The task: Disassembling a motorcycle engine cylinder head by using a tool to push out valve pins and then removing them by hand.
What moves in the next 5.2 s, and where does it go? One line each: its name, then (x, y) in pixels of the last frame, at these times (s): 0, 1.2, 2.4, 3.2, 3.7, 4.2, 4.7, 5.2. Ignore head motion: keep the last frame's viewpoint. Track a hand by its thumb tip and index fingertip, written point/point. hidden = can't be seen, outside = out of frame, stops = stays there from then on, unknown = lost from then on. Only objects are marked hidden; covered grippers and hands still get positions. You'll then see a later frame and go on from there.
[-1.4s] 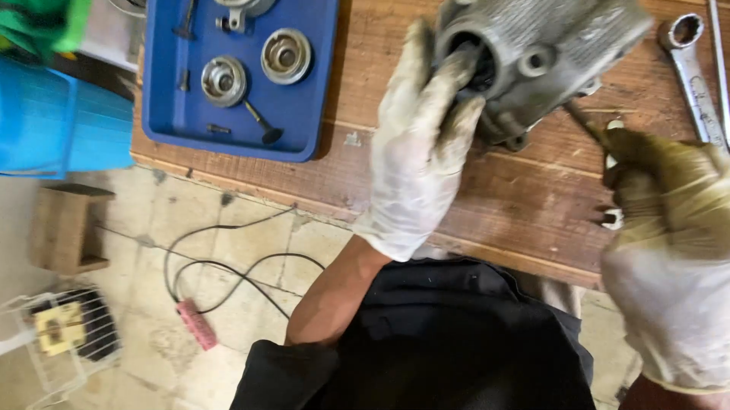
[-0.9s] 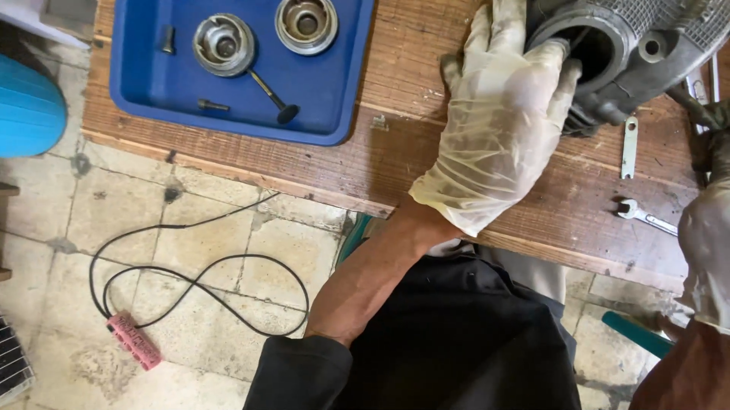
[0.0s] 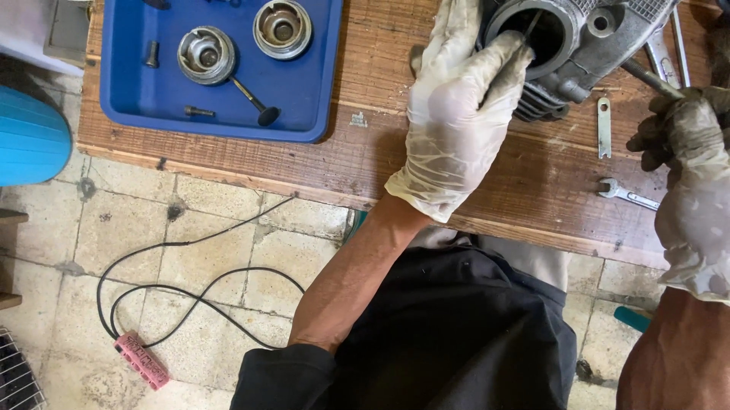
gray metal cylinder head: (570, 46) (571, 36) (569, 45) (567, 5) outside stops
long bolt with steel pin: (650, 79) (627, 75) (653, 114) (559, 113) (555, 101) (479, 72) (544, 45) (486, 99)
small combination wrench: (636, 198) (636, 198) (636, 198) (636, 198) (636, 198) (619, 204) (566, 210) (474, 177)
left hand: (525, 52)/(515, 31) (584, 110)/outside (602, 67)/outside (584, 70)/outside (521, 131)/(512, 131) (450, 133)/(450, 133) (507, 94)/(514, 109) (456, 157)/(447, 138)
right hand: (689, 104)/(656, 109) (661, 108)/(642, 78) (638, 159)/(667, 208) (594, 161)/(547, 159) outside (694, 185)/(691, 157) (612, 216)/(601, 175) (519, 163)/(499, 128)

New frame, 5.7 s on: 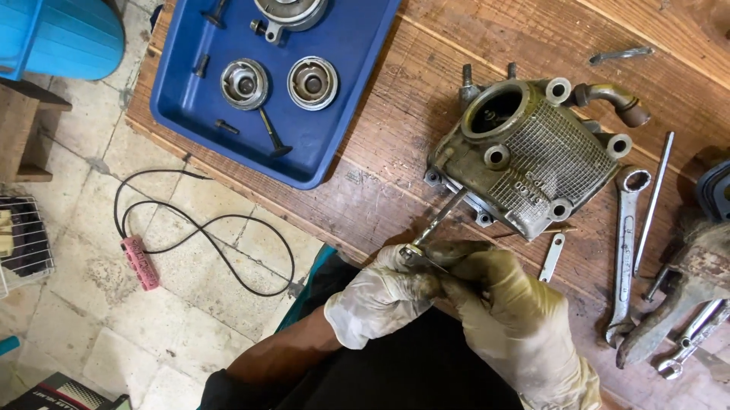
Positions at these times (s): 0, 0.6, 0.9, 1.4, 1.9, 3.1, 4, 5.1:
long bolt with steel pin: (437, 220) (437, 219) (435, 221) (454, 236) (460, 232) (461, 228) (442, 244) (433, 257)
small combination wrench: (439, 269) (420, 263) (451, 320) (421, 295) (387, 267) (395, 282) (384, 277) (583, 277)
large combination wrench: (625, 253) (625, 253) (625, 253) (625, 253) (625, 241) (456, 277) (486, 244) (671, 303)
left hand: (432, 286)/(454, 258) (427, 279)/(447, 293) (418, 286)/(435, 306) (416, 313)/(416, 267) (375, 242)/(406, 242) (393, 254)/(411, 262) (385, 245)/(402, 248) (528, 402)/(576, 409)
right hand: (450, 284)/(460, 260) (626, 255)/(653, 234) (481, 361)/(501, 356) (439, 321)/(459, 289) (608, 273)/(652, 260) (500, 312)/(468, 258) (516, 317)/(524, 276) (570, 306)/(590, 259)

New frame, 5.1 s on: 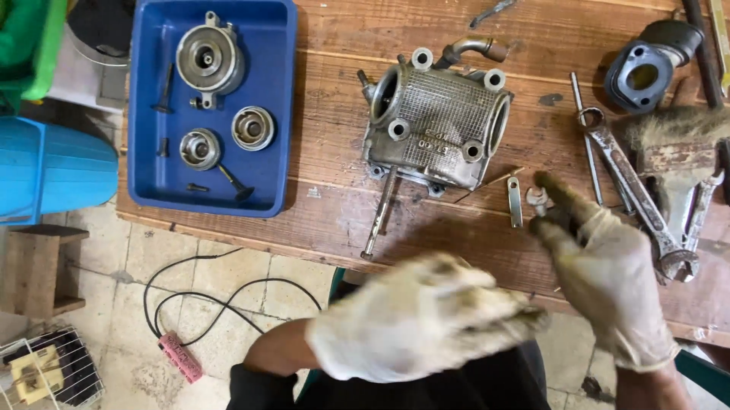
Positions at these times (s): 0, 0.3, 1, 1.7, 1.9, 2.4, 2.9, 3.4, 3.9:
gray metal cylinder head: (437, 125) (445, 125) (437, 146) (441, 146) (449, 143) (457, 121) (456, 126) (456, 127) (464, 122)
long bolt with steel pin: (380, 213) (380, 213) (438, 219) (499, 207) (521, 197) (519, 193) (522, 194) (511, 194) (511, 192)
small combination wrench: (541, 203) (562, 158) stops
left hand: (501, 319)/(535, 304) (442, 202)/(481, 94) (441, 169)/(432, 133) (379, 188)/(370, 164) (396, 191)/(388, 171) (420, 150)/(400, 159) (418, 150)/(407, 152) (412, 146)/(387, 178) (418, 145)/(404, 148)
right hand: (539, 232)/(542, 184) (512, 211)/(515, 184) (453, 246)/(436, 281) (536, 237)/(523, 254) (563, 220)/(555, 248) (563, 218)/(555, 238) (562, 218)/(553, 240) (544, 215)/(529, 225) (545, 211)/(540, 225)

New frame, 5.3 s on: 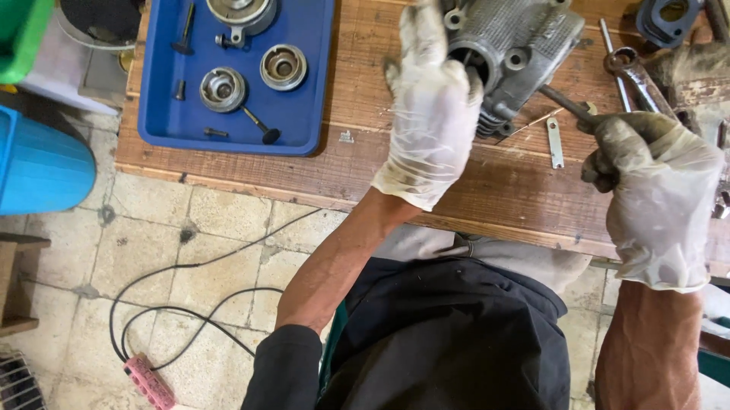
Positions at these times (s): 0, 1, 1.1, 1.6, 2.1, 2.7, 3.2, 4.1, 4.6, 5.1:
gray metal cylinder head: (511, 57) (530, 44) (530, 43) (530, 39) (540, 41) (526, 42) (535, 39) (536, 36) (524, 40) (533, 39)
long bolt with steel pin: (570, 106) (603, 71) (608, 72) (648, 69) (668, 91) (593, 127) (601, 132) stops
small metal rocker arm: (468, 59) (498, 70) (496, 71) (489, 74) (499, 72) (488, 74) (498, 75) (504, 76) (492, 81) (505, 77)
left hand: (471, 78)/(444, 59) (511, 80)/(493, 84) (506, 80)/(491, 82) (495, 83)/(490, 101) (507, 83)/(496, 98) (497, 89)/(488, 91) (504, 91)/(493, 80) (498, 85)/(489, 42) (488, 89)/(489, 66) (484, 88)/outside
right hand: (609, 118)/(593, 122) (655, 69)/(647, 60) (660, 67)/(653, 58) (728, 71)/(728, 80) outside/(728, 120) (598, 168)/(625, 183) (540, 139)/(541, 106) (515, 116)/(499, 76) (505, 119)/(494, 81) (513, 133)/(480, 95)

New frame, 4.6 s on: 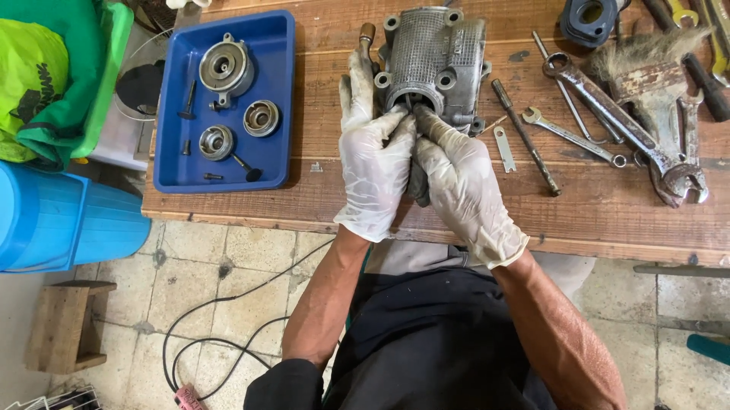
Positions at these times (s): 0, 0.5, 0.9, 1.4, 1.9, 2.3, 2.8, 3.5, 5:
gray metal cylinder head: (431, 68) (436, 67) (433, 67) (435, 68) (434, 69) (434, 68) (437, 70) (437, 78) (430, 96)
small metal rocker arm: (408, 106) (415, 102) (412, 102) (412, 101) (410, 105) (412, 105) (412, 106) (422, 122) (433, 180)
left hand: (410, 113)/(408, 94) (410, 112)/(363, 48) (422, 113)/(388, 67) (410, 111)/(387, 70) (408, 115)/(396, 90) (407, 114)/(359, 70) (407, 120)/(405, 94) (416, 155)/(411, 134) (425, 187)/(418, 161)
right hand: (417, 137)/(412, 106) (421, 148)/(398, 120) (417, 145)/(395, 138) (419, 143)/(405, 107) (420, 145)/(399, 126) (420, 144)/(395, 124) (425, 152)/(416, 110) (438, 181)/(418, 148) (419, 207)/(421, 198)

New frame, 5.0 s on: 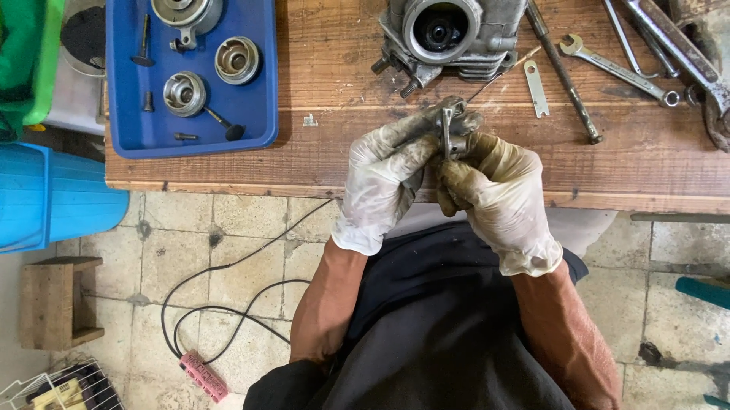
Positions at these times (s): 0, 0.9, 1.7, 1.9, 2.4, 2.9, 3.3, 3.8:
gray metal cylinder head: (451, 32) (451, 32) (451, 32) (451, 32) (451, 32) outside outside outside
small metal rocker arm: (452, 132) (448, 154) (452, 170) (451, 170) (425, 154) (398, 112) (400, 64) (396, 30)
left hand: (442, 141)/(432, 109) (454, 164)/(442, 130) (470, 173)/(456, 132) (461, 184)/(444, 135) (428, 152)/(405, 111) (396, 115)/(383, 80) (401, 64)/(394, 22) (403, 47)/(398, 8)
right hand: (434, 165)/(436, 154) (439, 175)/(449, 172) (446, 196)/(452, 194) (440, 198)/(443, 200) (430, 199)/(430, 182) (439, 66)/outside outside outside

